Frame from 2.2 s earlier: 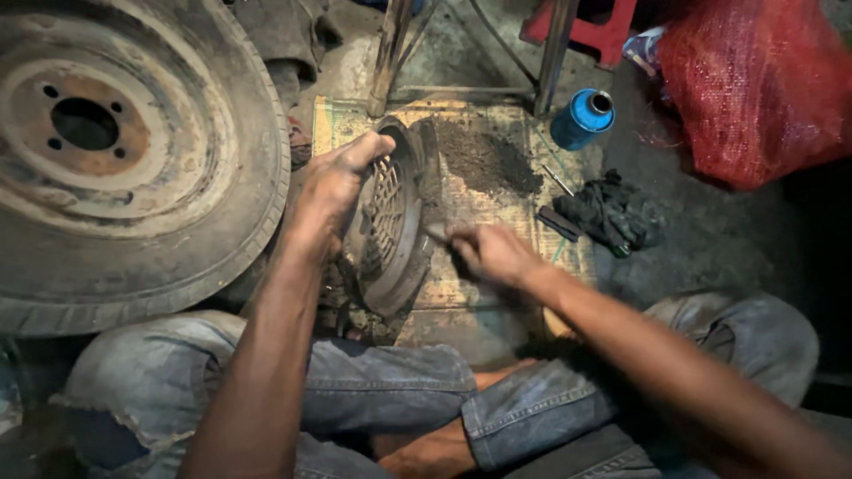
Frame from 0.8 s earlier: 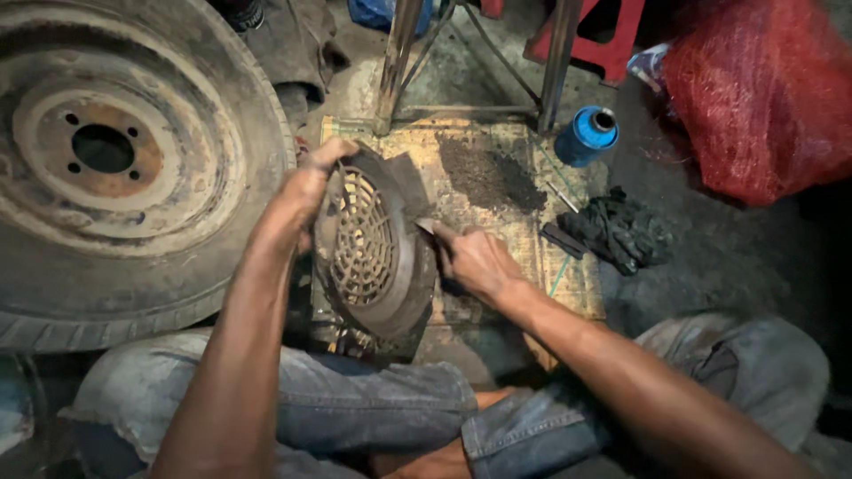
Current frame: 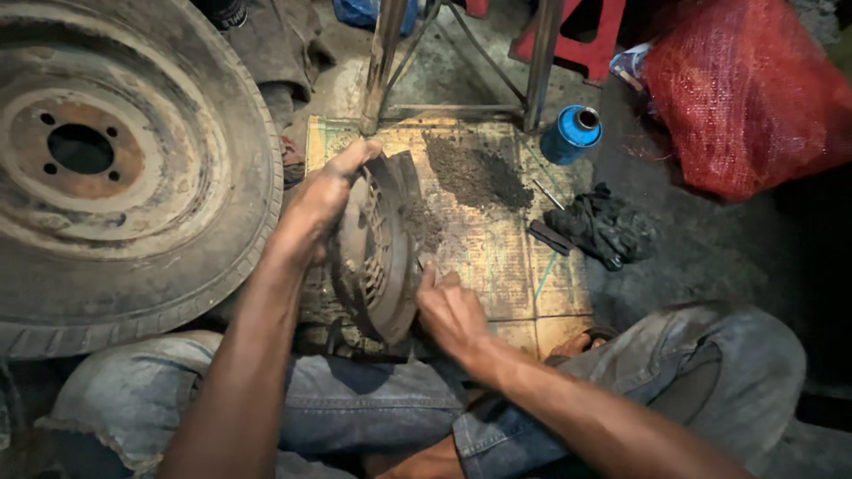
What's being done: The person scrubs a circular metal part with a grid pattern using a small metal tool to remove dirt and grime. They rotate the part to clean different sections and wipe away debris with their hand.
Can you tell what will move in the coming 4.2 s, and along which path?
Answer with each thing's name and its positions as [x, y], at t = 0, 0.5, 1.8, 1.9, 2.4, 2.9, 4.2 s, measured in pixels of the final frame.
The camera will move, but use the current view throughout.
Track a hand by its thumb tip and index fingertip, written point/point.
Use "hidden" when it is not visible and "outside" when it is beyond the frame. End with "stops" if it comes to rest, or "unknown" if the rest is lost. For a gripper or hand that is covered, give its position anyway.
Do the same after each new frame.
small metal scraper blade: [421, 266] [420, 239] [415, 233] [421, 220] [413, 217] [416, 226] [428, 228]
left hand: [361, 146]/[384, 157] [354, 140]/[374, 158] [347, 138]/[379, 154] [358, 149]/[378, 158] [352, 148]/[372, 168] [339, 139]/[369, 156] [352, 150]/[374, 160]
right hand: [436, 284]/[432, 253] [443, 271]/[429, 229] [427, 252]/[420, 232] [433, 240]/[425, 221] [429, 231]/[423, 213] [429, 236]/[429, 227] [454, 230]/[446, 224]

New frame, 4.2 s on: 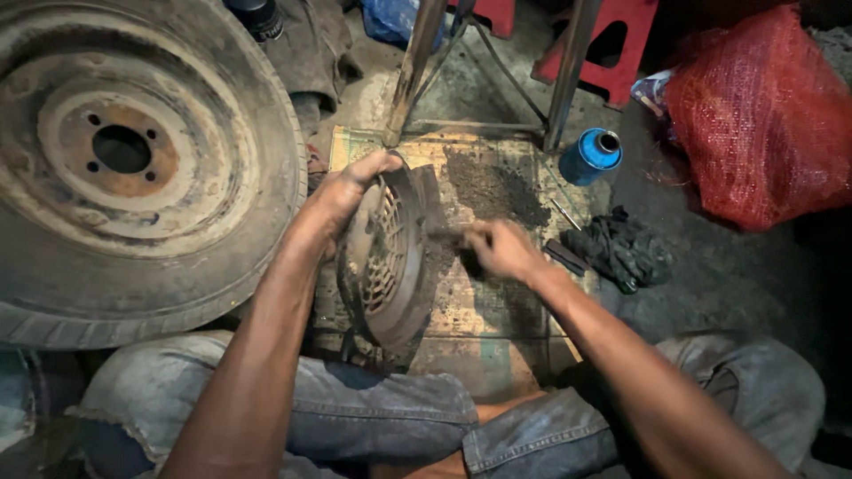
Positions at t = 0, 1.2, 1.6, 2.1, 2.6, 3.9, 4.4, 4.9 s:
small metal scraper blade: [446, 236] [442, 205] [435, 202] [435, 184] [449, 195] [438, 192] [437, 221] [432, 236]
left hand: [381, 156]/[400, 167] [380, 167]/[399, 184] [396, 169]/[410, 181] [388, 154]/[406, 169] [389, 152]/[409, 167] [391, 151]/[407, 167] [382, 154]/[399, 166] [361, 159]/[383, 176]
right hand: [472, 238]/[464, 233] [445, 212]/[441, 200] [436, 213]/[435, 203] [452, 216]/[448, 201] [459, 241]/[451, 204] [449, 233]/[442, 191] [448, 248]/[439, 222] [447, 251]/[441, 239]

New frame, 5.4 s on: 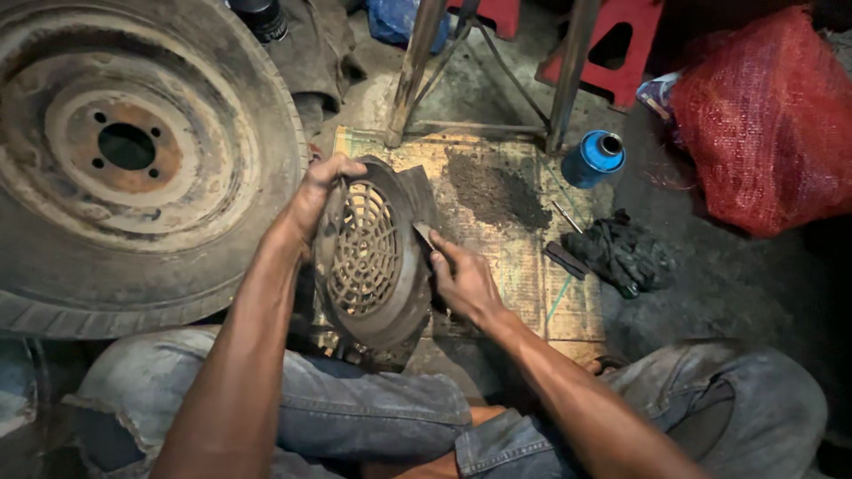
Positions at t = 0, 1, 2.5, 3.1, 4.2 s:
left hand: [351, 162]/[371, 178] [356, 165]/[371, 178] [373, 175]/[389, 182] [355, 160]/[373, 173] [365, 170]/[380, 184]
right hand: [434, 254]/[431, 230] [441, 244]/[430, 244] [435, 244]/[430, 245] [429, 267]/[424, 244] [463, 255]/[442, 222]

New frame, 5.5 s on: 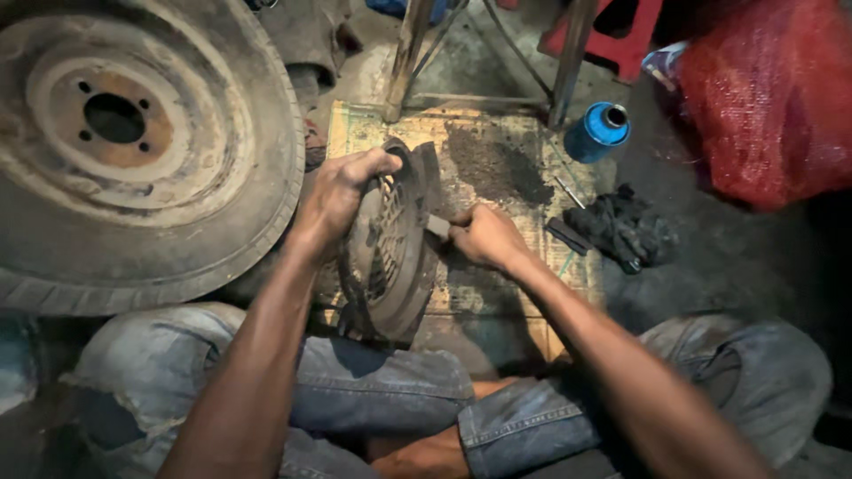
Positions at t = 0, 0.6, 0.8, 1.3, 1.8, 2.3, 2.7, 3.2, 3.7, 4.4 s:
small metal scraper blade: [439, 228] [437, 232] [443, 226] [434, 213] [436, 279] [440, 242] [443, 250] [446, 260] [444, 263] [435, 282]
left hand: [378, 158]/[395, 164] [381, 158]/[402, 164] [392, 161]/[402, 168] [373, 151]/[394, 163] [372, 145]/[394, 156] [374, 152]/[392, 158] [364, 150]/[377, 155] [360, 149]/[374, 161] [355, 138]/[377, 152] [367, 153]/[384, 158]
right hand: [453, 229]/[451, 226] [450, 235]/[454, 233] [445, 235]/[451, 230] [452, 236]/[446, 220] [447, 287]/[451, 283] [454, 259]/[456, 256] [462, 259]/[461, 253] [465, 270]/[460, 260] [460, 273]/[458, 268] [456, 283]/[459, 283]

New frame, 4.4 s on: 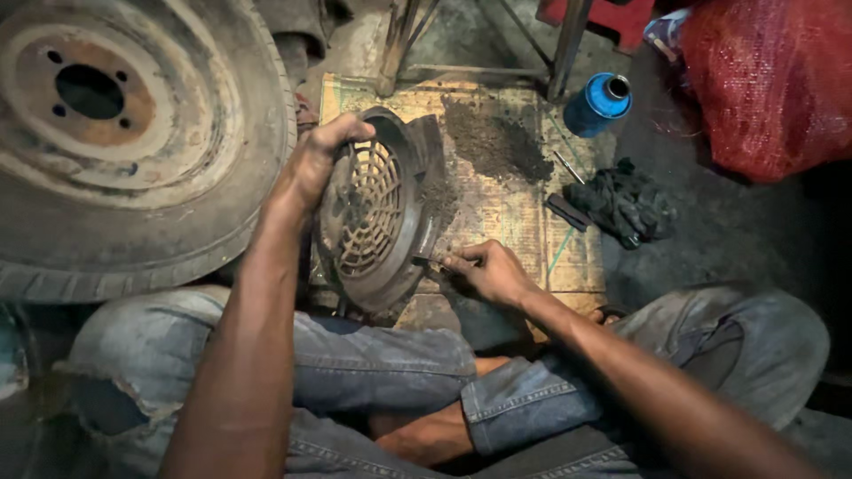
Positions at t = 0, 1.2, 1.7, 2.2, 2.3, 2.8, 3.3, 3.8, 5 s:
round fan cover with grid: [377, 210] [380, 212] [380, 212] [379, 215] [375, 216] [384, 215] [445, 204] [446, 205] [292, 133]
small metal scraper blade: [427, 262] [437, 251] [432, 267] [435, 253] [440, 218] [446, 218] hidden hidden [377, 182]
left hand: [352, 128]/[370, 134] [363, 132]/[380, 143] [360, 128]/[379, 142] [357, 129]/[370, 148] [349, 128]/[371, 140] [370, 127]/[386, 141] [555, 209]/[507, 138] [557, 224]/[526, 140] [225, 68]/[240, 92]
right hand: [448, 262]/[451, 263] [455, 253]/[452, 246] [455, 255]/[457, 255] [455, 244]/[450, 234] [457, 229]/[455, 219] [466, 222]/[468, 211] [517, 195]/[524, 187] [516, 199]/[520, 188] [396, 194]/[387, 185]

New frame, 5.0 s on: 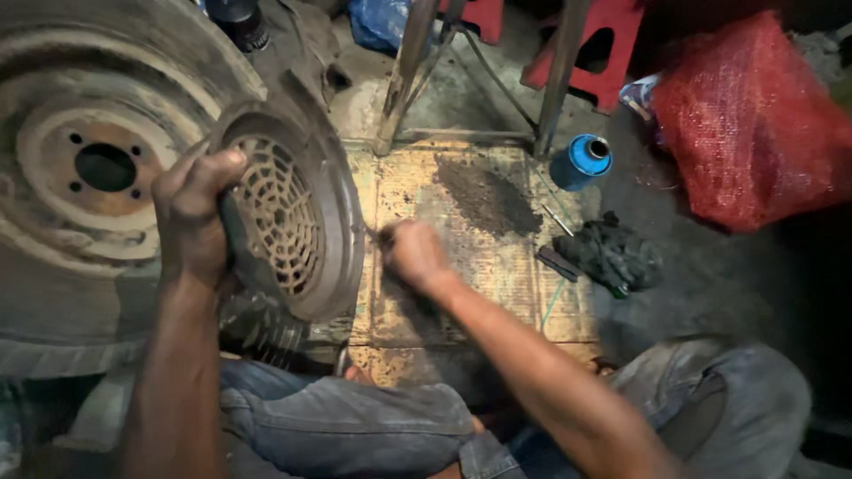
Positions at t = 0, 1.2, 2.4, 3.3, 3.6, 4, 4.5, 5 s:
round fan cover with grid: [286, 206] [301, 220] [380, 241] [407, 236] [415, 244] stops
small metal scraper blade: [373, 234] [465, 261] [421, 235] [441, 259] [428, 217] [414, 249] [419, 234] [379, 286]
left hand: [225, 157]/[239, 173] [221, 150]/[254, 152] [343, 186]/[350, 198] [348, 197]/[341, 191] [350, 221]/[346, 219] stops
right hand: [391, 245]/[382, 236] [466, 272]/[460, 261] [436, 252]/[431, 238] [463, 272]/[455, 249] [431, 226]/[427, 207] [429, 257]/[415, 247] [429, 252]/[425, 246] [412, 293]/[413, 285]

